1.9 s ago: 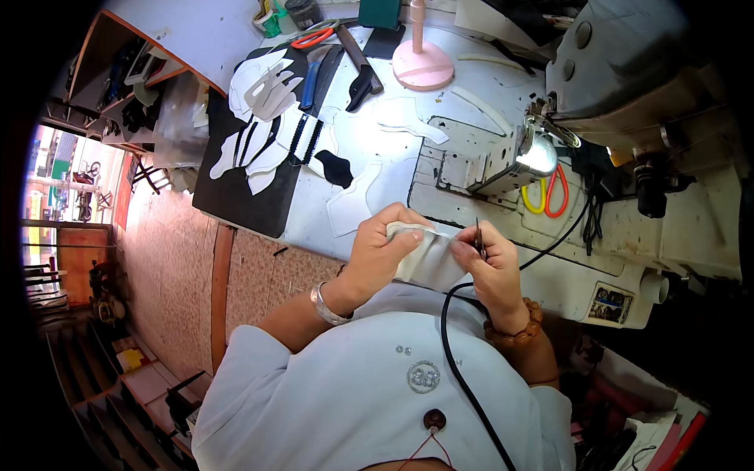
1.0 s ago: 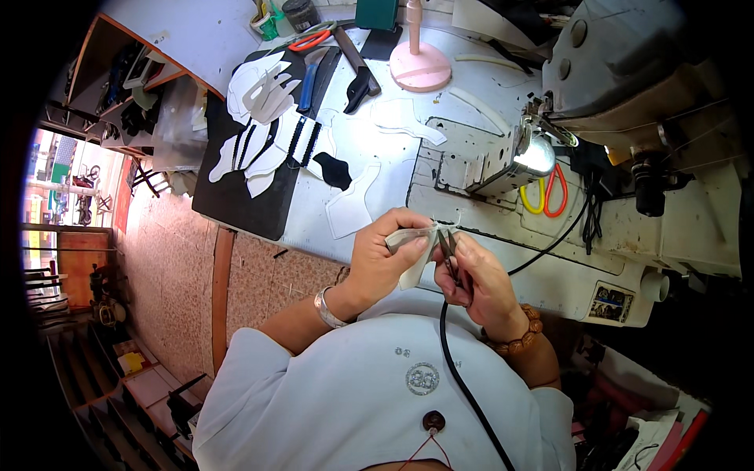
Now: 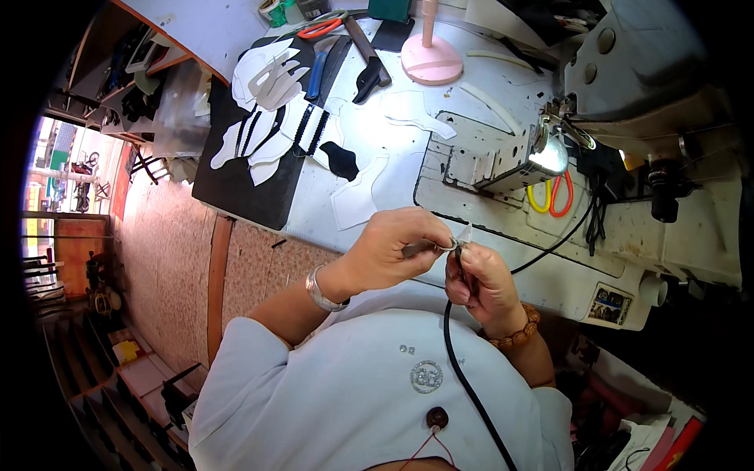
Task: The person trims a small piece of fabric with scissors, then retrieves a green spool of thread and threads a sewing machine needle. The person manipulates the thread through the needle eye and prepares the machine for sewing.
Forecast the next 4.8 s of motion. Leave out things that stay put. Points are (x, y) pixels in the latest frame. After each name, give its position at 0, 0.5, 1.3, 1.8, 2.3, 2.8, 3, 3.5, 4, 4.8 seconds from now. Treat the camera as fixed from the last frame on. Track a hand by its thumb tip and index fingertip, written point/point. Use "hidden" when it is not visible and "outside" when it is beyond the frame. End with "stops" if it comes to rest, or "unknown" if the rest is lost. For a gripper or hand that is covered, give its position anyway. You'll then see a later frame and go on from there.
metal thread snips: (461, 260) (461, 262) (508, 243) (512, 237) (525, 224) (500, 263) (487, 240) (498, 230) (490, 247) (506, 227)
gray and white fabric piece: (464, 235) (465, 240) (456, 233) (462, 249) (469, 238) (440, 255) (443, 269) (446, 247) (454, 262) (454, 258)
gray and white fabric piece: (416, 248) (418, 249) (411, 232) (414, 247) (399, 198) (382, 189) stops
left hand: (432, 249)/(442, 245) (436, 253)/(445, 249) (417, 204)/(416, 208) (420, 218)/(418, 222) (399, 188)/(392, 171) (437, 228)/(443, 222) (450, 251)/(450, 221) (442, 231)/(441, 211) (443, 229)/(447, 218) (294, 210)/(283, 214)
right hand: (464, 249)/(454, 273) (467, 250)/(455, 278) (477, 241)/(489, 219) (485, 229)/(485, 233) (499, 221)/(493, 221) (466, 266)/(467, 234) (457, 243)/(467, 205) (471, 232)/(463, 230) (464, 239)/(459, 225) (475, 229)/(467, 222)

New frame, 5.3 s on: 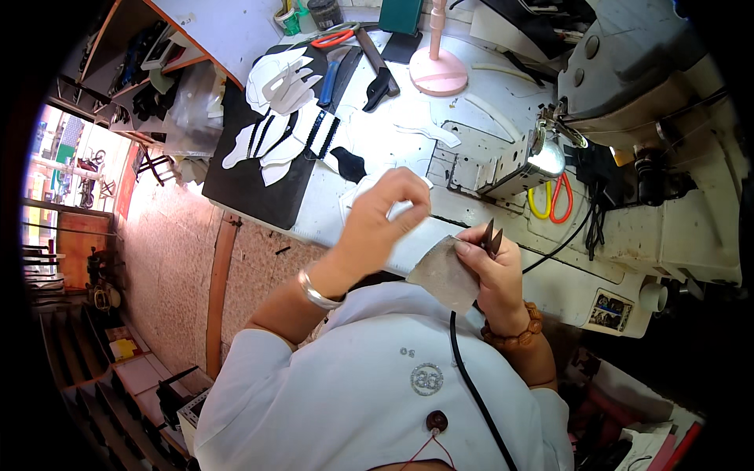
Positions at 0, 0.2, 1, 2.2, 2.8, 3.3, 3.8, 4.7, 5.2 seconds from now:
metal thread snips: (490, 240) (494, 237) (498, 236) (503, 225) (493, 241) (490, 240) (502, 227) (506, 231) (507, 231)
gray and white fabric piece: (445, 273) (451, 275) (455, 263) (460, 250) (453, 256) (453, 262) (458, 251) stops
left hand: (428, 214)/(420, 211) (399, 201)/(396, 190) (441, 245)/(436, 234) (405, 206)/(401, 207) (436, 207)/(433, 199) (440, 235)/(440, 225) (428, 224)/(426, 215) (419, 224)/(425, 221) (428, 244)/(428, 228)
right hand: (460, 243)/(454, 243) (463, 244)/(458, 242) (462, 238)/(463, 232) (472, 227)/(465, 228) (462, 239)/(455, 237) (458, 239)/(451, 238) (474, 227)/(465, 226) (478, 234)/(466, 233) (480, 231)/(469, 230)

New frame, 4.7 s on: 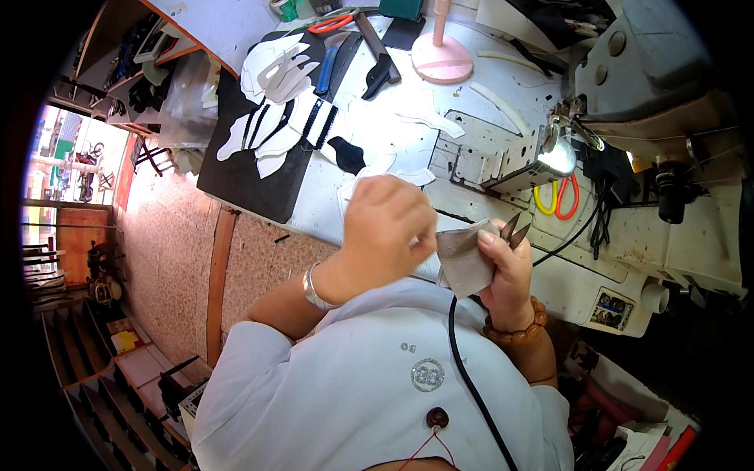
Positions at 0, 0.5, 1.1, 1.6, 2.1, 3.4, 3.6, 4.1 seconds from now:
metal thread snips: (514, 232) (514, 231) (517, 227) (520, 228) (517, 232) (501, 244) (493, 256) (513, 226)
left hand: (422, 223)/(429, 220) (431, 243)/(432, 226) (425, 230)/(430, 223) (391, 185)/(384, 190) (435, 239)/(429, 229) (453, 236)/(455, 229) (448, 238)/(449, 231) (428, 232)/(424, 221)
right hand: (483, 234)/(471, 232) (486, 231)/(474, 229) (491, 225)/(481, 225) (492, 228)/(483, 227) (491, 230)/(479, 228) (471, 238)/(462, 241) (467, 247)/(460, 244) (486, 224)/(475, 221)

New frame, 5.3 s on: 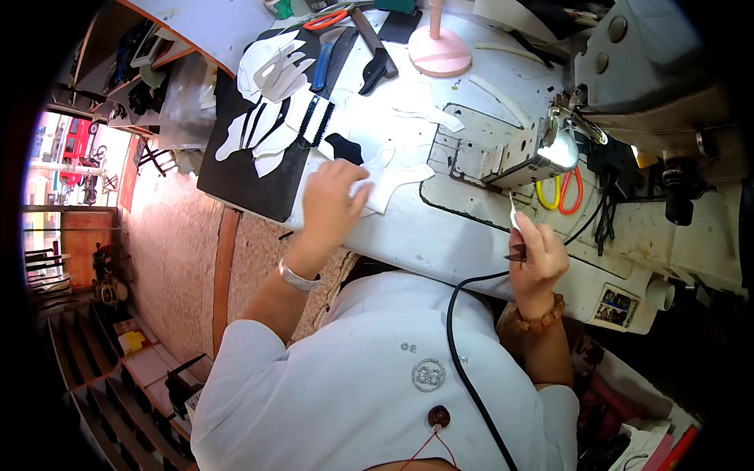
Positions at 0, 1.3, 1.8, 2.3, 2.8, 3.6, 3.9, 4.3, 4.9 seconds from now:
metal thread snips: (517, 253) (502, 216) (500, 220) (493, 235) (503, 228) (508, 224) (506, 224) (502, 228) (500, 230)
gray and white fabric piece: (389, 185) (444, 240) (447, 249) (448, 263) (447, 248) (448, 250) (448, 251) (448, 258) (446, 259)
left hand: (363, 186)/(362, 177) (435, 212)/(434, 204) (436, 220)/(441, 210) (425, 224)/(427, 225) (426, 227)/(431, 217) (425, 230)/(424, 223) (425, 241)/(431, 230) (423, 239)/(426, 232) (423, 242)/(425, 235)
right hand: (512, 228)/(515, 218) (470, 216)/(459, 214) (465, 224)/(459, 226) (460, 234)/(455, 238) (466, 230)/(462, 221) (471, 226)/(470, 220) (472, 226)/(471, 218) (466, 232)/(466, 226) (464, 236)/(464, 229)

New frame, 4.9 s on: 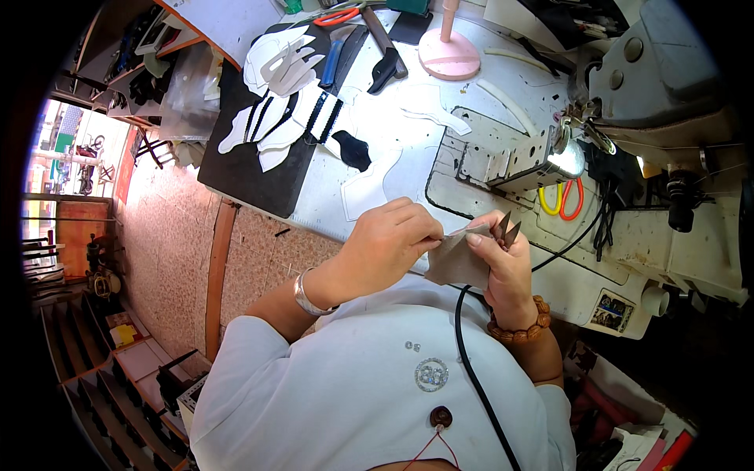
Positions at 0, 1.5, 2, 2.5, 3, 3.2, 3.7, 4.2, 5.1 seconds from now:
metal thread snips: (505, 232) (503, 233) (500, 239) (495, 228) (487, 236) (480, 238) (476, 233) (535, 221) (549, 245)
gray and white fabric piece: (456, 260) (452, 257) (450, 260) (449, 259) (447, 260) (445, 264) (440, 265) (481, 236) (477, 227)
left hand: (430, 243)/(433, 236) (406, 221)/(412, 216) (423, 241)/(428, 235) (385, 199)/(378, 196) (423, 240)/(430, 233) (421, 243)/(425, 240) (418, 243)/(429, 235) (410, 212)/(399, 209) (332, 466)/(299, 465)
right hand: (470, 237)/(470, 231) (471, 235)/(453, 229) (465, 241)/(453, 234) (465, 234)/(453, 231) (456, 238)/(444, 235) (450, 242)/(439, 241) (445, 241)/(440, 246) (514, 218)/(504, 211) (544, 240)/(553, 229)

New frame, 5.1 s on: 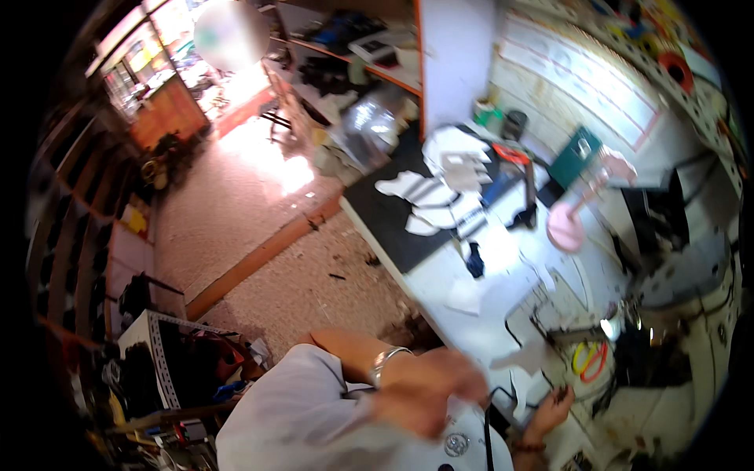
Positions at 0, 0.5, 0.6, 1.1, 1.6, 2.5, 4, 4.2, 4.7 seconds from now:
gray and white fabric piece: (528, 358) (528, 358) (528, 358) (528, 358) (518, 352) (515, 324) hidden hidden hidden
pale green folded banknote: hidden hidden hidden hidden hidden hidden (345, 259) (345, 259) (321, 237)
left hand: (447, 439)/(451, 422) outside outside/(373, 458) (412, 296)/(412, 282) (466, 322)/(481, 310) (491, 333)/(504, 314) (326, 253)/(311, 249) (334, 268)/(326, 258) (313, 241)/(309, 240)
right hand: (557, 391)/(567, 385) (554, 391)/(566, 386) (556, 389)/(567, 386) (555, 392)/(571, 385) (515, 380)/(530, 361) (596, 338)/(609, 330) (612, 323)/(631, 318) (606, 316)/(629, 312) (603, 312)/(625, 307)

